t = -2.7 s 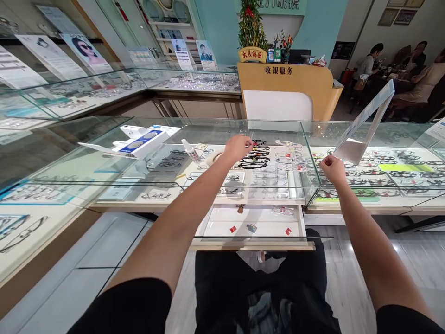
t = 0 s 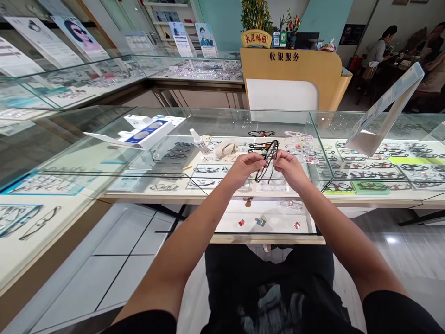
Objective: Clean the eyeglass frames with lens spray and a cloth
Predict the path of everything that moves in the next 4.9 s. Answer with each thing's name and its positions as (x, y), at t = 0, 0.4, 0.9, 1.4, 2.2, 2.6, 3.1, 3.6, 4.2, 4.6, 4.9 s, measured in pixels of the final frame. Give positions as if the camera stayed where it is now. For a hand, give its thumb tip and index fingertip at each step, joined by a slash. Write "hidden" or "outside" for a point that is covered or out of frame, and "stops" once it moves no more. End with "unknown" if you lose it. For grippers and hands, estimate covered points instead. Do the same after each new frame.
black eyeglasses: (268, 161) (264, 156) (255, 147) (260, 152) (260, 153) (254, 146) (266, 150) (271, 152) (272, 150) stops
small white spray bottle: (200, 142) (200, 142) (200, 142) (200, 142) (200, 142) (200, 142) (200, 142) (200, 142) (200, 142) (196, 139) (190, 137)
left hand: (267, 162)/(262, 162) (264, 157)/(258, 158) (256, 146)/(251, 150) (261, 150)/(257, 154) (265, 153)/(257, 155) (256, 147)/(250, 149) (269, 162)/(263, 159) (217, 137)/(214, 140) (186, 137)/(186, 142) (208, 141)/(197, 139) (205, 137)/(201, 140)
right hand: (272, 162)/(279, 162) (283, 153)/(288, 155) (264, 161)/(275, 170) (280, 151)/(281, 149) (276, 159)/(282, 142) (273, 161)/(272, 156) (259, 168)/(259, 160) (262, 164)/(263, 158) (264, 162)/(266, 156) stops

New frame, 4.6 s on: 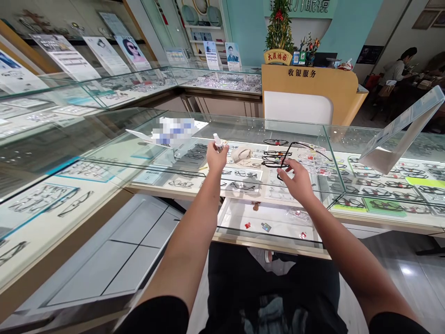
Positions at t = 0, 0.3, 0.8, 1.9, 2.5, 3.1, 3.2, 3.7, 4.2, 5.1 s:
black eyeglasses: (286, 158) (287, 157) (288, 159) (284, 162) (283, 162) (282, 162) (281, 162) (274, 172) (284, 163) (288, 161)
small white spray bottle: (218, 143) (214, 141) (253, 158) (254, 162) (255, 163) (256, 165) (255, 165) hidden hidden (211, 146)
left hand: (226, 145)/(217, 143) (224, 141)/(220, 143) (265, 157)/(259, 159) (266, 164)/(259, 163) (265, 164)/(259, 164) (251, 142)/(256, 167) (245, 137)/(257, 167) (269, 156)/(263, 172) (270, 160)/(264, 172) (216, 144)/(203, 136)
right hand: (277, 168)/(278, 163) (279, 167)/(279, 162) (280, 168)/(281, 164) (277, 172)/(277, 168) (276, 173)/(277, 168) (274, 174)/(275, 172) (274, 174)/(274, 173) (272, 182)/(266, 183) (281, 169)/(276, 167) (284, 168)/(280, 169)

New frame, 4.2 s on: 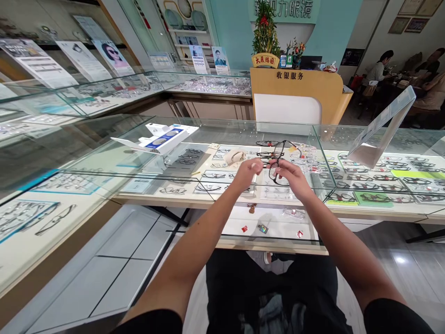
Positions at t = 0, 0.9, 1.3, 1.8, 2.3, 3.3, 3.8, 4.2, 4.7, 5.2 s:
beige cleaning cloth: (235, 158) (235, 158) (235, 158) (235, 159) (232, 159) (267, 176) (272, 181) (274, 181) (273, 180) (276, 184)
left hand: (263, 160)/(258, 173) (208, 148)/(193, 141) (228, 150)/(227, 154) (238, 166)/(235, 166) (216, 133)/(216, 147) (260, 156)/(255, 163) (263, 160)/(261, 163) (270, 169)/(262, 163) (273, 171)/(269, 171) (267, 172)/(267, 177)
right hand: (274, 168)/(269, 168) (277, 167)/(273, 169) (277, 168)/(274, 169) (277, 168)/(275, 169) (275, 168)/(272, 170) (270, 169)/(270, 167) (270, 170)/(268, 167) (268, 171)/(268, 167) (270, 172)/(267, 166) (266, 175)/(263, 166)

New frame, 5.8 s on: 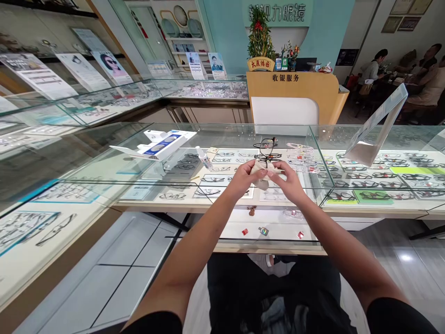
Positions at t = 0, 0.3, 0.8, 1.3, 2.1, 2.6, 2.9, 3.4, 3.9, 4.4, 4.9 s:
black eyeglasses: (267, 156) (275, 162) (276, 160) (275, 162) (276, 161) (274, 165) (270, 172) (271, 170) (269, 174) (267, 176) (271, 171)
beige cleaning cloth: (262, 176) (266, 177) (271, 182) (269, 189) (272, 181) (272, 179) (260, 172) (259, 173) (261, 172) (263, 176) (262, 176)
left hand: (270, 174)/(263, 169) (277, 182)/(272, 173) (275, 174)/(272, 182) (272, 166)/(269, 176) (280, 179)/(278, 173) (268, 162)/(267, 173) (255, 152)/(260, 163) (252, 155)/(258, 160) (264, 164)/(258, 162) (271, 170)/(261, 166) (258, 158)/(256, 158)
right hand: (265, 170)/(267, 167) (268, 167)/(268, 173) (273, 163)/(267, 171) (272, 165)/(263, 177) (276, 159)/(264, 166) (275, 161)/(268, 171) (267, 169)/(264, 178) (269, 168)/(265, 176) (264, 174)/(264, 184) (262, 176)/(263, 187) (268, 169)/(265, 179)

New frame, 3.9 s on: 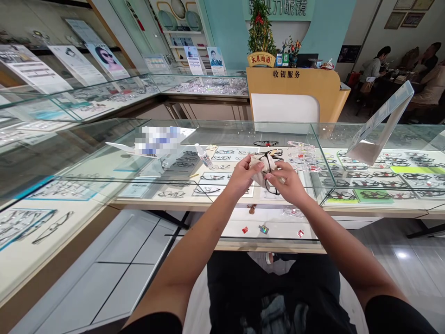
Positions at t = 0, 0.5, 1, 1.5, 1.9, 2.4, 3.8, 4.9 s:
left hand: (266, 162)/(259, 160) (272, 169)/(262, 165) (259, 157)/(256, 156) (266, 161)/(260, 157) (272, 171)/(264, 168) (272, 169)/(265, 169) (270, 167)/(261, 168) (255, 151)/(255, 157)
right hand: (265, 173)/(265, 183) (263, 174)/(263, 186) (269, 167)/(265, 177) (266, 169)/(264, 180) (265, 173)/(263, 183) (267, 171)/(265, 182) (263, 173)/(261, 187) (277, 160)/(266, 172)

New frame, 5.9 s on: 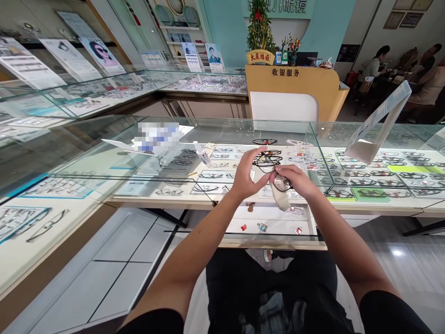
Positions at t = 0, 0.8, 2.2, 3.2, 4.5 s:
black eyeglasses: (273, 172) (269, 173) (278, 96) (275, 93) (278, 94)
beige cleaning cloth: (280, 192) (318, 165) (346, 117) (347, 119) (343, 121)
left hand: (270, 173)/(266, 149) (263, 173)/(251, 158) (266, 113)/(235, 81) (249, 110)/(223, 80) (249, 112)/(232, 86)
right hand: (272, 167)/(273, 182) (336, 139)/(334, 151) (303, 116)/(320, 103) (307, 110)/(324, 86) (300, 113)/(326, 101)

